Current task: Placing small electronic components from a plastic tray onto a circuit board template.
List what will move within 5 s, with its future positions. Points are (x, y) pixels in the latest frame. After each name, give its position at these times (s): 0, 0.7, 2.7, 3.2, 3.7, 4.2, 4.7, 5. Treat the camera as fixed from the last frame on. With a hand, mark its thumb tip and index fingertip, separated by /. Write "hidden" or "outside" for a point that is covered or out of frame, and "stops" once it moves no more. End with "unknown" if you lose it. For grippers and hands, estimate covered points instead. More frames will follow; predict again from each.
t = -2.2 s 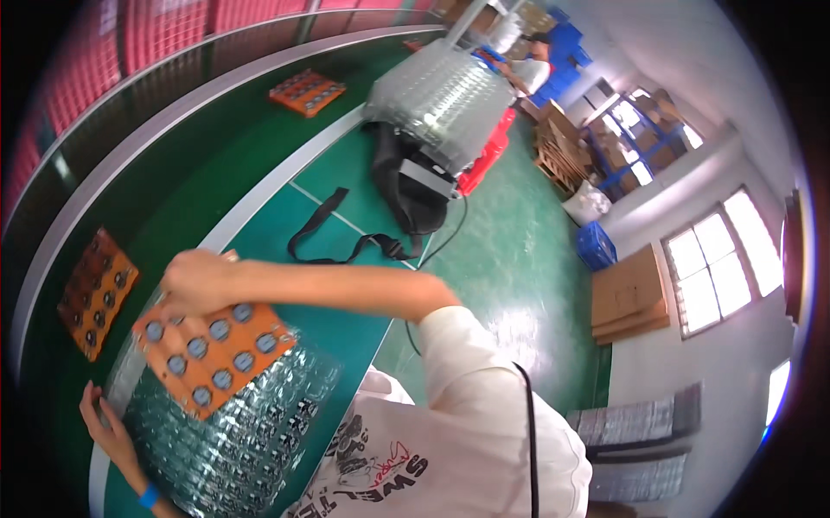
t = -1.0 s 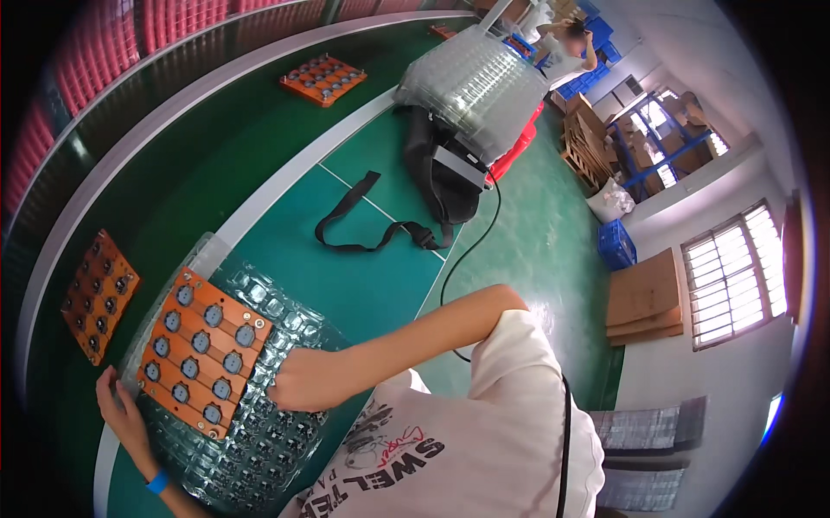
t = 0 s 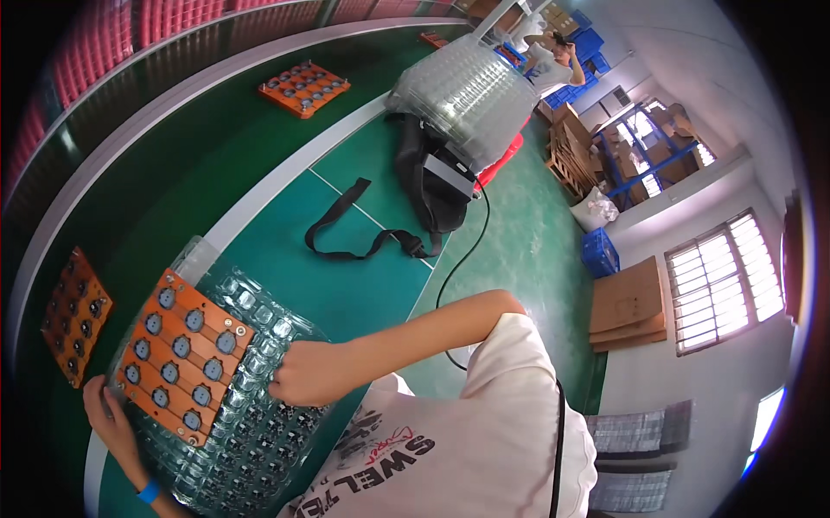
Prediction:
small black circuit component: hidden hidden (307, 420) (309, 418) (200, 314) (191, 328) stops
small black circuit component: hidden hidden (283, 412) (283, 412) (283, 412) (283, 412) (176, 293) (173, 284)
left hand: (103, 391)/(99, 378) (104, 392)/(99, 378) (105, 381)/(99, 369) (110, 384)/(103, 375) (111, 383)/(103, 372) (109, 383)/(101, 372) (114, 377)/(105, 364) (114, 385)/(105, 372)
right hand: (296, 399)/(294, 385) (326, 406)/(320, 400) (247, 329)/(239, 324) (332, 412)/(324, 407) (213, 300)/(205, 302) (270, 371)/(262, 368) (191, 277)/(183, 278) (180, 272)/(174, 272)

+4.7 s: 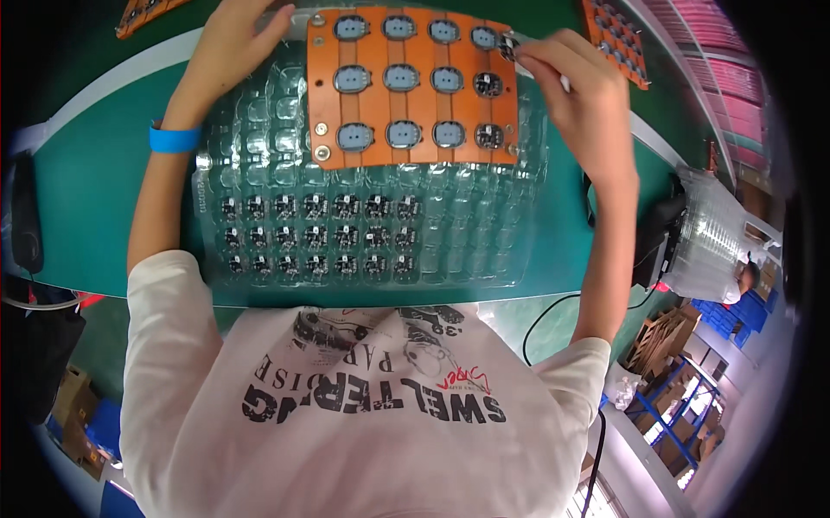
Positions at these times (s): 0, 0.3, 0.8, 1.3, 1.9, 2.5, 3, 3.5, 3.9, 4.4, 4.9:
small black circuit component: (508, 47) (483, 34) (476, 37) stops
small black circuit component: (403, 265) (403, 265) (403, 265) (450, 98) (442, 29) (439, 30) stops
small black circuit component: (407, 207) (407, 207) (407, 207) (407, 207) (407, 207) (407, 207) (442, 79) stops
small black circuit component: (405, 237) (405, 237) (405, 237) (405, 237) (405, 237) (405, 237) (405, 237) (405, 237) (407, 237) (444, 132) (448, 130)
left hand: (290, 11)/outside (279, 16)/outside (281, 6)/outside (283, 14)/outside (282, 13)/outside (288, 4)/outside (281, 16)/outside (283, 15)/outside (288, 5)/outside (278, 15)/(281, 4) (284, 9)/outside
right hand: (531, 59)/(526, 50) (500, 39)/(495, 31) (434, 188)/(459, 181) (476, 123)/(473, 110) (465, 38)/(461, 39) (433, 205)/(444, 198) (472, 92)/(466, 83) (479, 96)/(465, 83) (425, 257)/(428, 244) (470, 146)/(461, 138) (465, 149)/(469, 141)

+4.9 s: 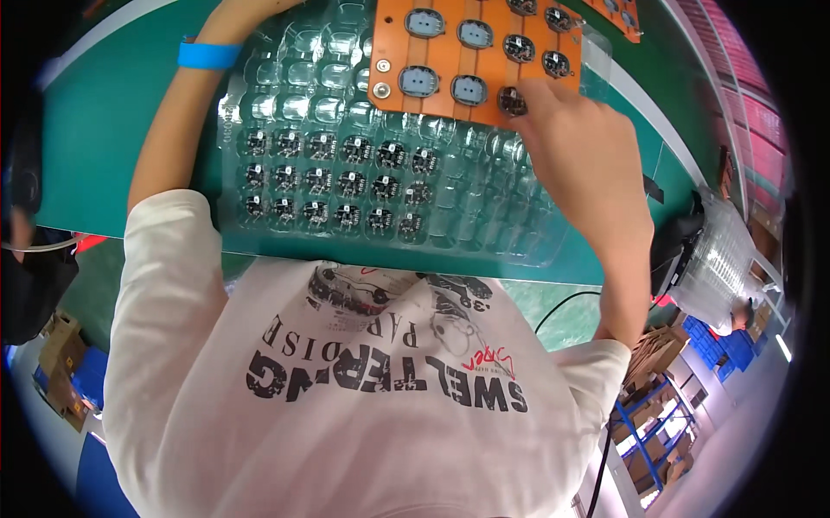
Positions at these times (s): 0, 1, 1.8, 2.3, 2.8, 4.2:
small black circuit component: (424, 161) (468, 90) (477, 93) stops
small black circuit component: (416, 194) (416, 194) (421, 193) (459, 80) (473, 31) (489, 37)
small black circuit component: (409, 225) (409, 225) (409, 225) (409, 225) (409, 225) outside
right hand: (526, 124)/(533, 117) (483, 106)/(491, 106) (457, 223)/(442, 209) (474, 133)/(477, 122) (487, 41)/(496, 36) outside

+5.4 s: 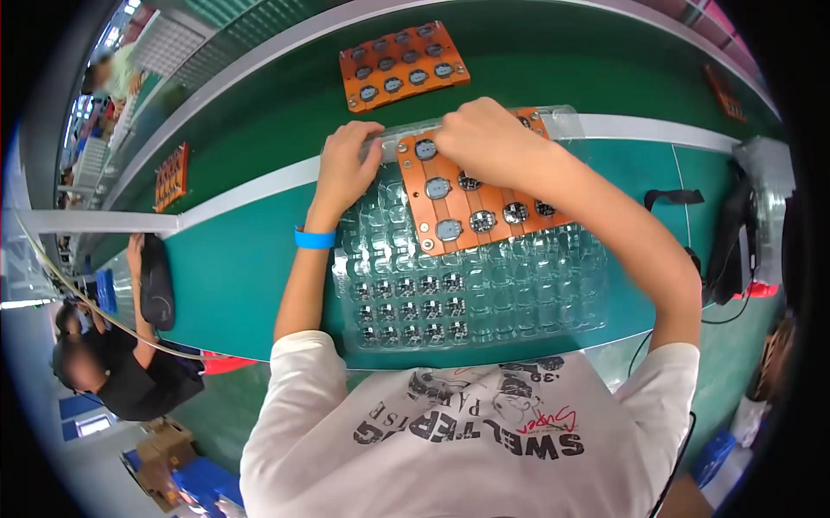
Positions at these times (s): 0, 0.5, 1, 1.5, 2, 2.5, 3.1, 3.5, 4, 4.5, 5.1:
orange twelve-slot template board: (403, 65) (403, 65) (363, 79) (379, 78) hidden hidden hidden hidden hidden hidden hidden
small black circuit component: (431, 310) hidden hidden hidden (444, 185) stops
small black circuit component: (458, 332) (458, 332) (458, 332) (458, 332) (458, 332) (458, 332) (471, 327) (464, 334) hidden hidden (435, 149)
left hand: (376, 142)/(378, 130) (376, 130)/(378, 118) (310, 111)/(310, 103) (325, 99)/(322, 96) (313, 110)/(310, 111) (310, 100)/(315, 97) (298, 98)/(305, 99) (294, 102)/(304, 102) (286, 97)/(296, 99) (277, 110)/(287, 109) (298, 104)/(308, 104)
right hand: (459, 148)/(463, 146) (444, 330)/(441, 318) (401, 321)/(400, 311) (462, 302)/(459, 290) (465, 197)/(465, 193) (457, 192)/(461, 182) (486, 347)/(494, 338) (478, 336)/(483, 328) (479, 318)/(482, 295) (483, 314)/(479, 298) (449, 142)/(442, 144)

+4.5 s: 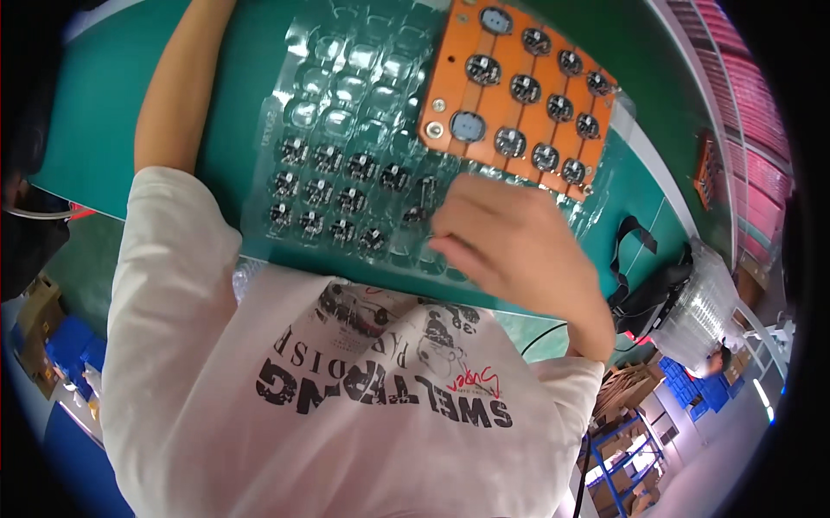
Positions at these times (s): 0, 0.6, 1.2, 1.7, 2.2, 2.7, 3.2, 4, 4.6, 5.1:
small black circuit component: hidden (488, 24) (489, 24) (487, 22) (488, 27) (509, 20) stops
small black circuit component: (414, 216) (414, 216) (414, 216) (414, 216) (414, 216) (413, 218) hidden hidden hidden (448, 109)
left hand: outside outside outside outside outside outside outside outside (161, 34)/(155, 24) (429, 127)/(435, 114)
right hand: (442, 244)/(451, 225) (507, 29)/(503, 25) (502, 29)/(486, 10) (509, 34)/(490, 20) (508, 30)/(492, 10) (418, 220)/(435, 211) (422, 242)/(419, 235) (468, 149)/(468, 141) (469, 123)/(472, 123) (662, 85)/(650, 85)

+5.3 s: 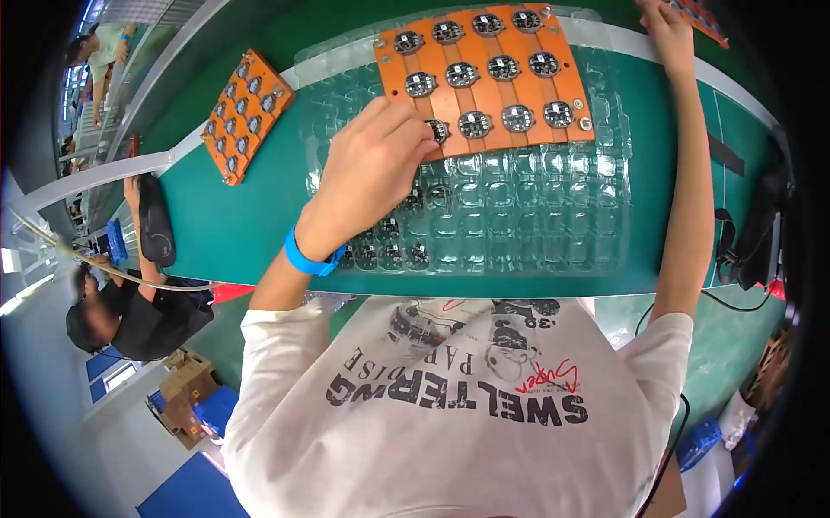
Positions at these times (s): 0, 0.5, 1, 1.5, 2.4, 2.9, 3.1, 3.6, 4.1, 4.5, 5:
orange twelve-slot template board: (484, 78) (484, 78) (484, 78) (484, 78) (484, 78) (466, 75) (465, 73) (455, 60) (452, 59) (415, 42) (387, 7)
small black circuit component: (436, 131) (434, 133) hidden hidden (454, 91) stops
left hand: (423, 148)/(420, 144) (415, 151)/(412, 144) (446, 140)/(442, 135) (451, 149)/(441, 138) (397, 121)/(380, 63) (359, 51)/(359, 38) (368, 44)/(369, 30) outside (368, 14)/(379, 7) outside outside
right hand: (645, 7)/(641, 13) (622, 8)/(621, 10) stops

